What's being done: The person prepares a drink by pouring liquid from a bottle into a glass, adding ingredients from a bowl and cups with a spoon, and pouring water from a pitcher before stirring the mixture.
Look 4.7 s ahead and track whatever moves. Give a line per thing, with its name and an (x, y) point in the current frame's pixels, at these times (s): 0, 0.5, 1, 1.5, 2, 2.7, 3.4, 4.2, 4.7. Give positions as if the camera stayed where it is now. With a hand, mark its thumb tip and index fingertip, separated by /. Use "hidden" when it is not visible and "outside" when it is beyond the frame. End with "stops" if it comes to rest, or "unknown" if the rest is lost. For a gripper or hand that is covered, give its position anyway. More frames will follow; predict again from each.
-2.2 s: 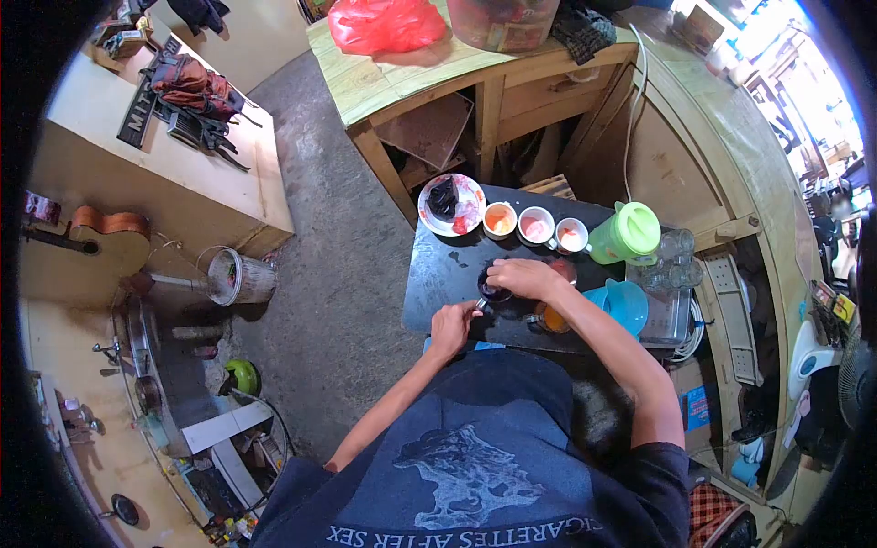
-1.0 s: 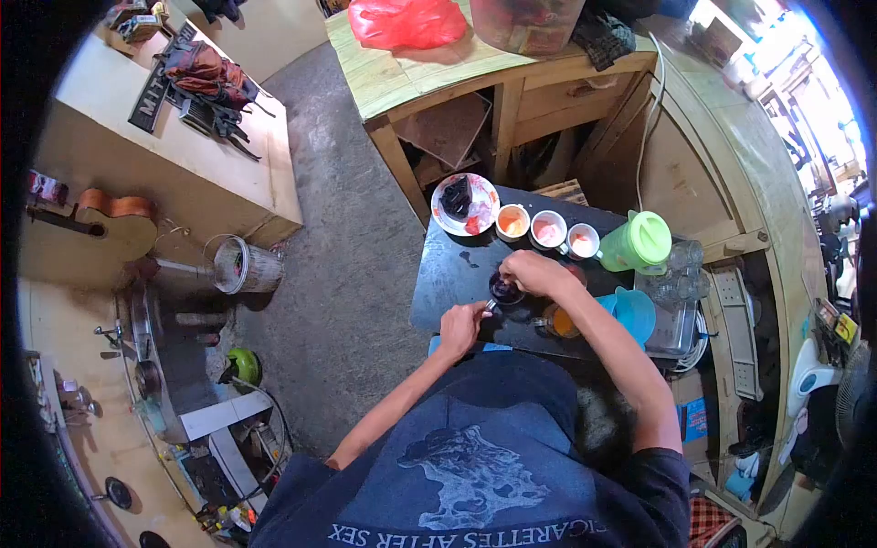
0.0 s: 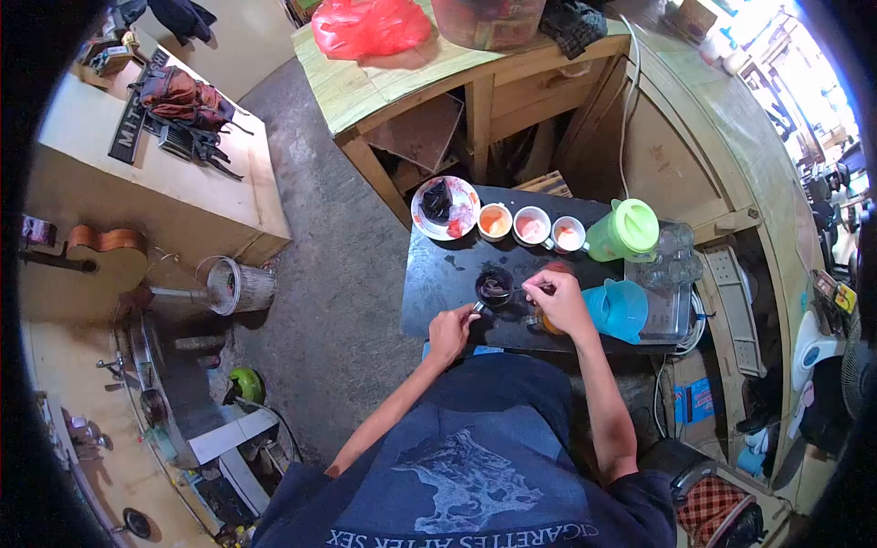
metal spoon: (510, 289) (522, 290) (590, 244) (572, 226) (573, 228) (574, 239) (571, 243) (576, 243) (571, 237)
right hand: (528, 287)/(527, 288) (542, 301)/(536, 293) (605, 253)/(600, 247) (583, 235)/(573, 226) (588, 240)/(583, 237) (587, 245)/(585, 240) (579, 251)/(583, 253) (588, 261)/(588, 264) (586, 246)/(583, 247)

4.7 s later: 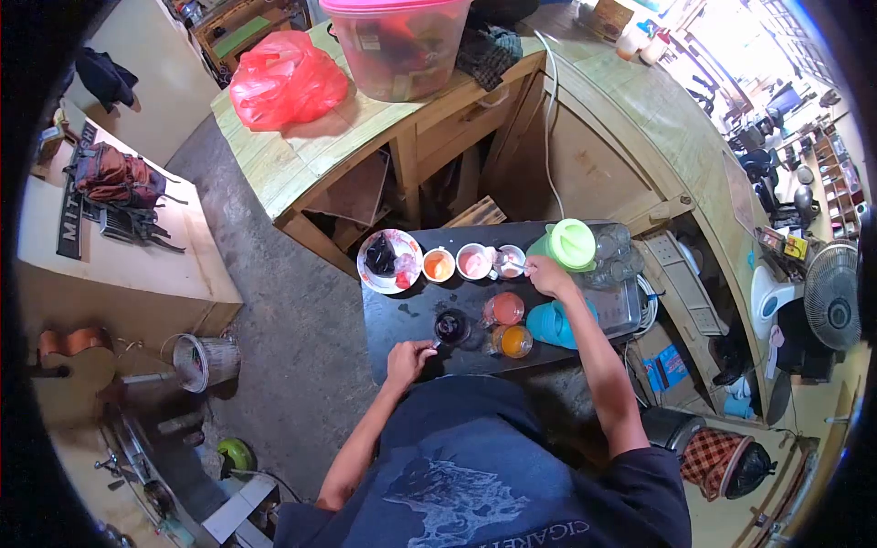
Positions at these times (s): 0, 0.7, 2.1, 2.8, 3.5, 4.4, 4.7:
metal spoon: (513, 266) (468, 323) (469, 325) (470, 324) (472, 324) (522, 267) (519, 260)
right hand: (528, 272)/(526, 272) (495, 332)/(493, 325) (494, 337)/(493, 328) (493, 336)/(494, 328) (500, 338)/(499, 327) (539, 288)/(540, 277) (528, 267)/(529, 266)

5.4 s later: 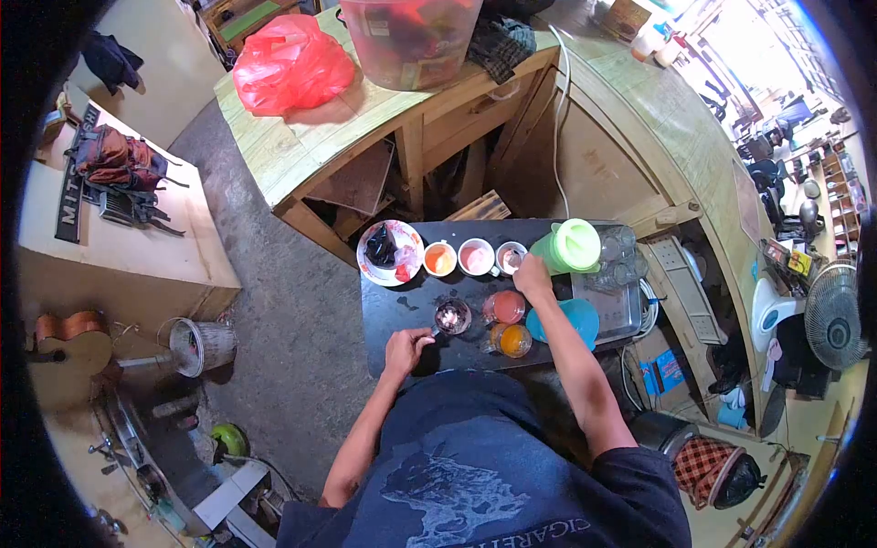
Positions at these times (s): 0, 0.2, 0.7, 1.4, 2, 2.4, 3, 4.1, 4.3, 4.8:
metal spoon: (515, 260) (514, 262) (514, 263) (517, 265) (516, 267) (493, 311) (472, 323) (517, 277) (523, 262) (511, 257)
right hand: (518, 268)/(521, 265) (516, 269)/(520, 265) (521, 270)/(517, 276) (524, 274)/(520, 280) (527, 282)/(525, 282) (520, 320)/(515, 321) (492, 345)/(495, 336) (541, 291)/(540, 286) (539, 271)/(539, 265) (520, 263)/(521, 263)

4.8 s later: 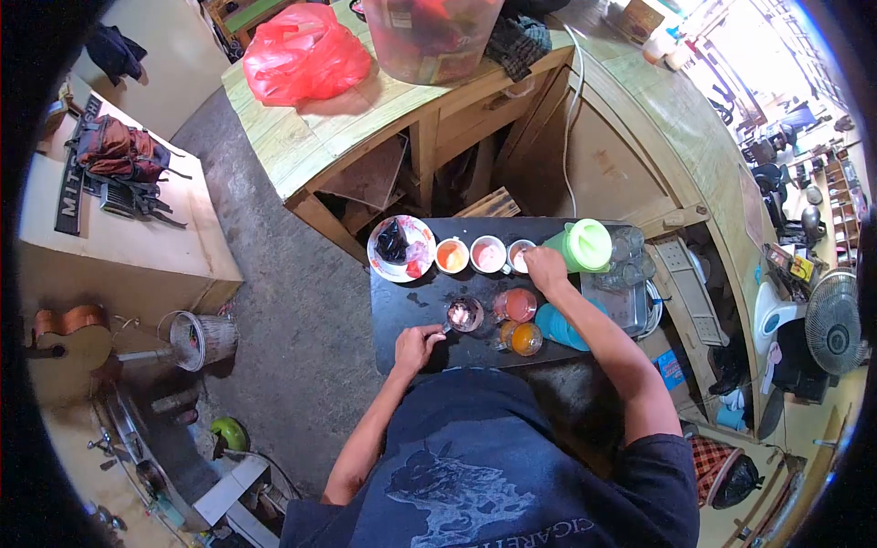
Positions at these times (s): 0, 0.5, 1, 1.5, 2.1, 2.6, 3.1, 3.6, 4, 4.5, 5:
metal spoon: (523, 255) (531, 265) (529, 264) (527, 262) (525, 260) (525, 266) (525, 269) (526, 270) (526, 268) (512, 272) (487, 308)
right hand: (533, 261)/(533, 261) (535, 269)/(542, 265) (539, 266)/(542, 267) (534, 270)/(534, 264) (533, 276)/(534, 265) (532, 271)/(532, 276) (534, 275)/(536, 276) (536, 275)/(539, 279) (539, 273)/(539, 276) (533, 281)/(528, 277) (511, 309)/(507, 299)

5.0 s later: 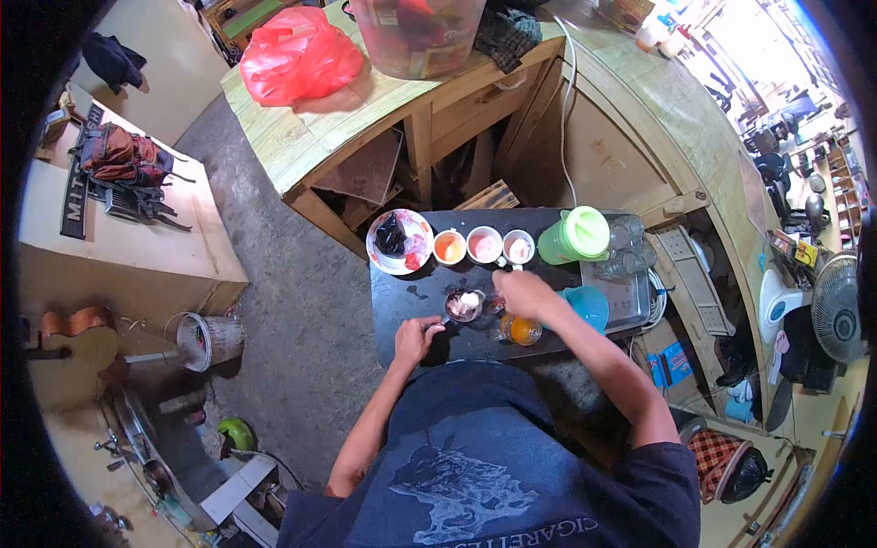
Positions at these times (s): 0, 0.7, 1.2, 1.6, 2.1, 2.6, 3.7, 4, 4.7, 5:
metal spoon: (484, 297) (477, 303) (494, 271) (493, 244) (490, 252) (495, 252) (480, 307) (474, 271) (447, 253) (458, 248)
right hand: (508, 298)/(504, 288) (505, 316)/(499, 305) (517, 274)/(516, 272) (506, 249)/(506, 240) (501, 255)/(502, 256) (511, 257)/(510, 258) (502, 309)/(501, 303) (500, 272)/(499, 270) (454, 257)/(455, 256) (470, 248)/(475, 246)

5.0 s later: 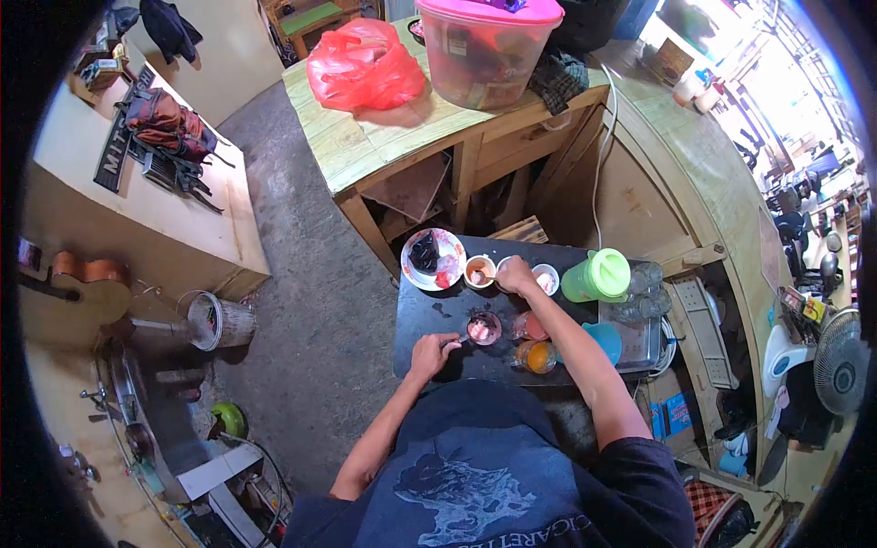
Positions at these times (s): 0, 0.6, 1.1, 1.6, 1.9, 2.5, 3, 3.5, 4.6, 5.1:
metal spoon: (488, 274) (498, 282) (489, 320) (494, 269) (482, 271) (486, 283) (496, 284) (488, 324) (599, 382) (588, 378)
left hand: (459, 342)/(456, 336) (459, 343)/(456, 337) (460, 342)/(457, 337) (459, 343)/(457, 337) (459, 343)/(457, 337) (459, 343)/(457, 337) (459, 342)/(456, 336) (463, 346)/(461, 340) (472, 362)/(469, 356) (472, 361)/(469, 353)
right hand: (499, 275)/(504, 274) (521, 285)/(519, 289) (507, 329)/(505, 321) (513, 277)/(513, 271) (490, 281)/(490, 273) (500, 280)/(500, 285) (521, 286)/(515, 287) (500, 325)/(503, 318) (610, 373)/(605, 374) (607, 369)/(602, 376)

